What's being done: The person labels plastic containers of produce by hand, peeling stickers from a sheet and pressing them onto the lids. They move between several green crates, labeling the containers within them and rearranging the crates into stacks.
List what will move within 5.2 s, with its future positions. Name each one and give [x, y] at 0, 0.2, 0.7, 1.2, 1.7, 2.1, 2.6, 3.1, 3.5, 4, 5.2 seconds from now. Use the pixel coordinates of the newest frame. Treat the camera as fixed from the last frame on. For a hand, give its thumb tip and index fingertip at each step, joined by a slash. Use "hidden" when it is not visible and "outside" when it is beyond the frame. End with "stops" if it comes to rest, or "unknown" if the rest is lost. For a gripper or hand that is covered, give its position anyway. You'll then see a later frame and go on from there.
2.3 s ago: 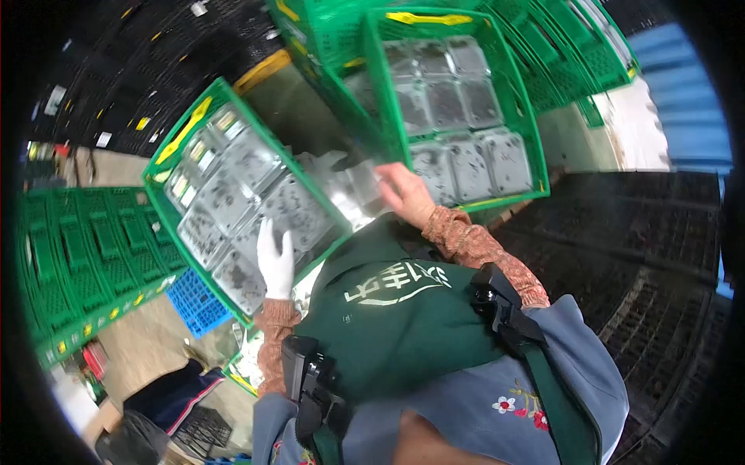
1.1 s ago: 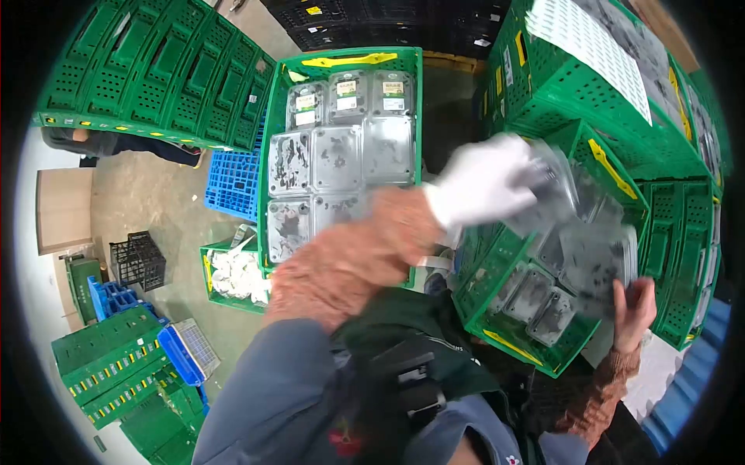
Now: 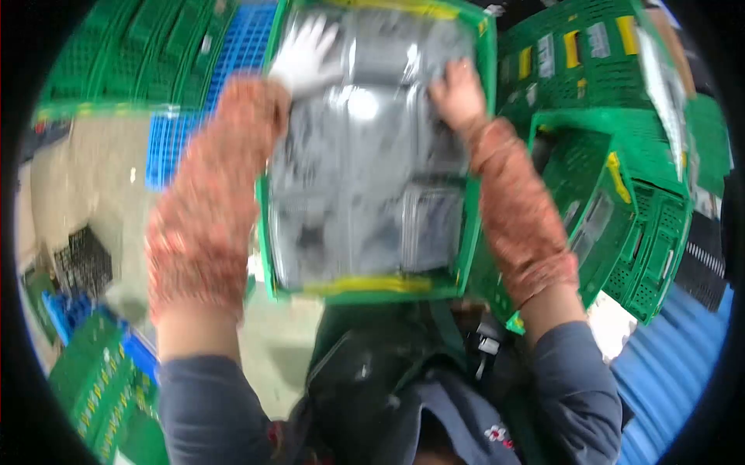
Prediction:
clear plastic produce container: [448, 52] [443, 70] [445, 54] stops
long strip of sticker labels: hidden hidden hidden [351, 358] [336, 390] [315, 367] [341, 348] [367, 340] [408, 347] [393, 365] [401, 319]
green and white sticker label: hidden hidden hidden hidden [338, 262] [304, 256] stops
green and white sticker label: hidden hidden hidden hidden hidden hidden [349, 300] [376, 231] stops
green and white sticker label: hidden hidden hidden hidden hidden hidden hidden hidden [417, 313] [439, 234] [439, 234]
left hand: [340, 66]/[334, 28] [248, 83]/[241, 70] [296, 298]/[294, 292] [348, 366]/[349, 361] [337, 387]/[342, 381] [312, 377]/[317, 371] [338, 361]/[335, 355] [362, 360]/[361, 354] [396, 347]/[392, 336] [381, 371]/[387, 360] [395, 337]/[395, 323]
right hand: [436, 82]/[448, 64] [468, 116]/[479, 90] [495, 268]/[499, 247] [452, 344]/[445, 325] [345, 270]/[358, 251] [308, 322]/[300, 296] [364, 313]/[369, 304] [390, 318]/[388, 292] [444, 300]/[451, 299] [424, 333]/[411, 296] [486, 179]/[494, 167]

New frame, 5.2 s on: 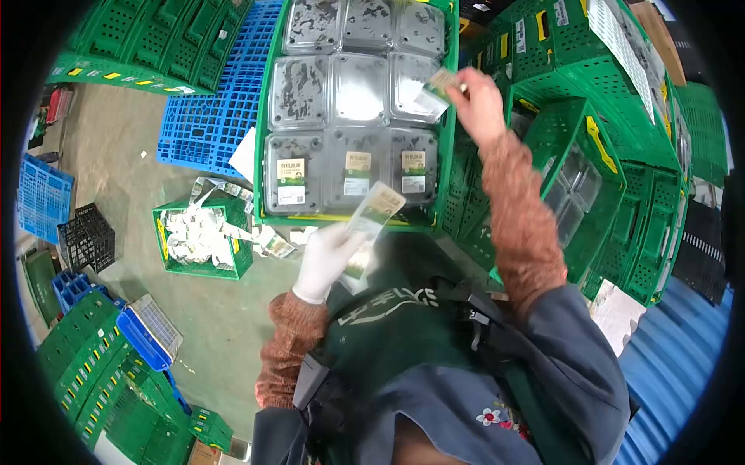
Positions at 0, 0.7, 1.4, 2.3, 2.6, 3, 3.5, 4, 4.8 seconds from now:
long strip of sticker labels: [369, 223] [366, 203] [349, 195] [311, 186] [313, 174] [351, 174] [338, 144] [361, 128] [399, 133]
green and white sticker label: hidden [365, 193] [362, 89] stops
green and white sticker label: hidden hidden [352, 181] [298, 91] stops
green and white sticker label: hidden hidden hidden [312, 175] [312, 157] [313, 24] stops
green and white sticker label: hidden hidden hidden hidden hidden hidden [340, 142] [364, 18] [368, 18]
left hand: [362, 240]/[363, 230] [360, 202]/[362, 203] [348, 206]/[348, 195] [314, 207]/[311, 192] [324, 188]/[327, 183] [346, 201]/[348, 190] [339, 145]/[339, 140] [364, 148]/[365, 143] [390, 157]/[389, 152]
right hand: [440, 99]/[447, 89] [378, 183]/[380, 176] [365, 166]/[352, 152] [311, 155]/[301, 140] [319, 120]/[322, 118] [314, 25]/outside [352, 108]/[355, 107] [366, 25]/outside [423, 25]/[425, 5]

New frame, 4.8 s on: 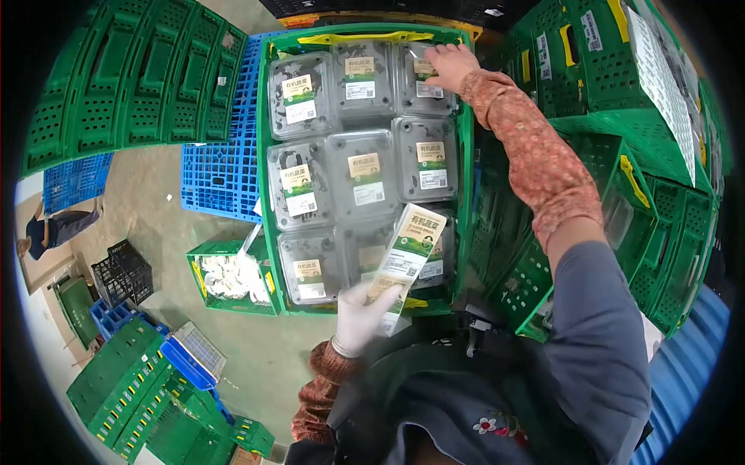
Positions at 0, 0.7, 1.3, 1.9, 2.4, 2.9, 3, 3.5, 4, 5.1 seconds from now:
long strip of sticker labels: [405, 256] [459, 393] [525, 361] [558, 351] [543, 350] [523, 346] [512, 354] [479, 406] [502, 374] [328, 446]
green and white sticker label: hidden [463, 383] [525, 291] stops
green and white sticker label: hidden hidden hidden [580, 326] [552, 293] stops
left hand: [395, 289]/[395, 279] [458, 385]/[455, 382] [513, 378]/[513, 371] [544, 362]/[540, 357] [536, 361]/[533, 357] [517, 361]/[515, 354] [507, 364]/[503, 359] [437, 436]/[436, 418] [493, 375]/[497, 359] [317, 450]/[318, 445]
right hand: [428, 77]/[428, 48] [481, 389]/[485, 387] [530, 295]/[546, 274] [588, 333]/[591, 332] [569, 340]/[577, 320] [598, 358]/[597, 340] [577, 370]/[579, 343] [512, 386]/[504, 376] [521, 373]/[528, 363] [320, 443]/[317, 442]

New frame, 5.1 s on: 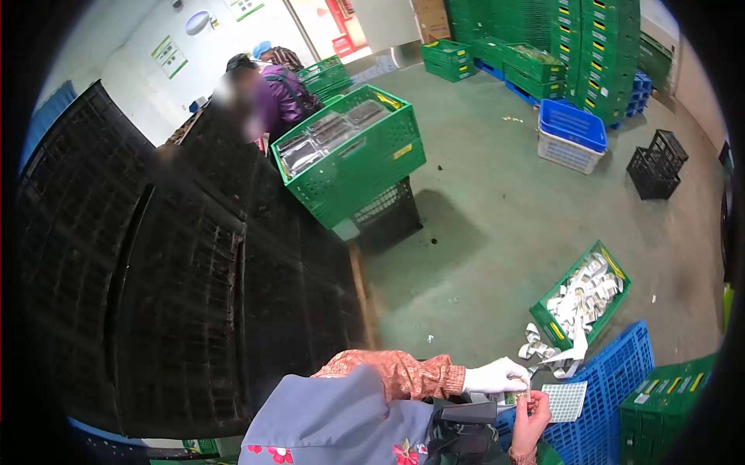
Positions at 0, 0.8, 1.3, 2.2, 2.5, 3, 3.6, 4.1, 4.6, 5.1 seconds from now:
long strip of sticker labels: [510, 398] [512, 393] [514, 392] [512, 422] outside outside outside outside outside outside
left hand: [524, 389]/[523, 389] [525, 384]/[518, 383] [522, 387]/[512, 384] [520, 418]/[520, 417] outside outside outside outside outside outside
right hand: [521, 400]/[526, 399] [519, 394]/[522, 397] [518, 393]/[520, 397] [525, 428]/[527, 430] outside outside outside outside outside outside

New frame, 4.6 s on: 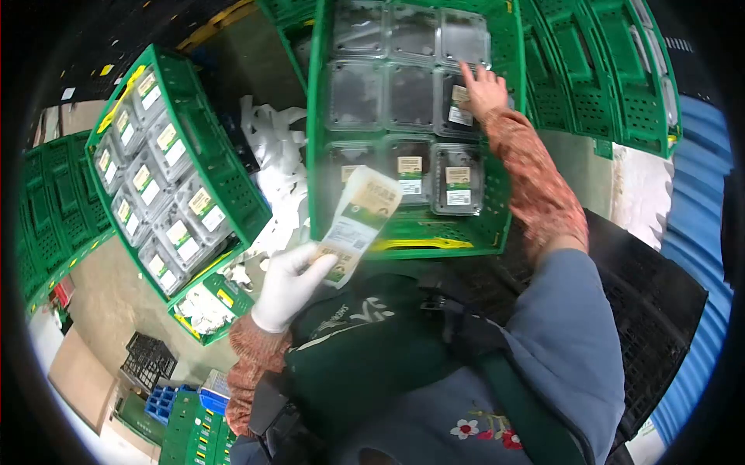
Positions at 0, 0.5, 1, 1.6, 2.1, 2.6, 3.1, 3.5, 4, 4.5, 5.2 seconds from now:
long strip of sticker labels: [356, 227] [325, 249] [353, 230] [336, 193] [326, 189] [336, 148] [326, 138] [335, 117] [346, 132] [376, 102] [352, 173]
green and white sticker label: hidden [336, 245] [409, 99] stops
green and white sticker label: hidden hidden hidden [358, 124] [354, 97] stops
green and white sticker label: hidden hidden hidden hidden hidden [357, 46] [360, 28] stops
green and white sticker label: hidden hidden hidden hidden hidden hidden hidden [347, 98] [415, 34] stops
green and white sticker label: hidden hidden hidden hidden hidden hidden hidden hidden hidden [393, 76] [465, 42]
left hand: [331, 261]/[333, 259] [326, 243]/[325, 233] [335, 262]/[334, 252] [324, 234]/[320, 226] [313, 231]/[313, 218] [324, 184]/[322, 181] [311, 173]/[313, 163] [333, 142]/[329, 140] [329, 158]/[332, 152] [364, 137]/[359, 136] [331, 204]/[333, 203]
right hand: [461, 100]/[462, 64] [347, 224]/[349, 215] [409, 105]/[403, 66] [373, 119]/[374, 111] [341, 137]/[333, 100] [374, 42]/[377, 34] [341, 65]/[340, 39] [367, 64]/[376, 62] [393, 32]/[398, 7] [421, 52]/[419, 47] [413, 44]/[408, 28]

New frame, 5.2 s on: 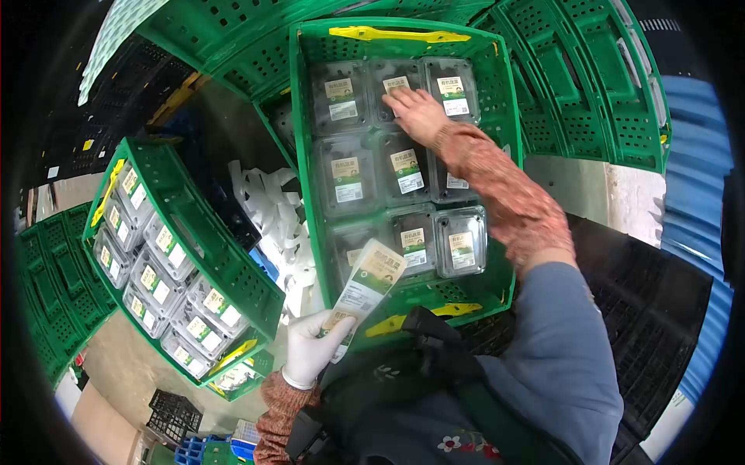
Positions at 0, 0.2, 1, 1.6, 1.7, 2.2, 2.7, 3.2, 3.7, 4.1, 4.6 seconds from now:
long strip of sticker labels: [364, 291] [344, 326] [255, 449] [315, 392] [337, 369] [342, 358] [346, 341] hidden hidden hidden hidden
left hand: [351, 325]/[352, 321] [333, 358]/[333, 350] [249, 442]/[249, 435] [309, 386]/[312, 379] [336, 360]/[335, 359] [347, 351]/[339, 348] [345, 341]/[341, 329] [300, 351]/[299, 337] [297, 454]/[296, 450] [282, 437]/[285, 432] [237, 387]/[244, 382]
right hand: [399, 112]/[393, 94] [363, 121]/[364, 100] [247, 451]/[243, 448] outside outside outside outside outside/[199, 460] [182, 425]/[176, 412] outside unknown

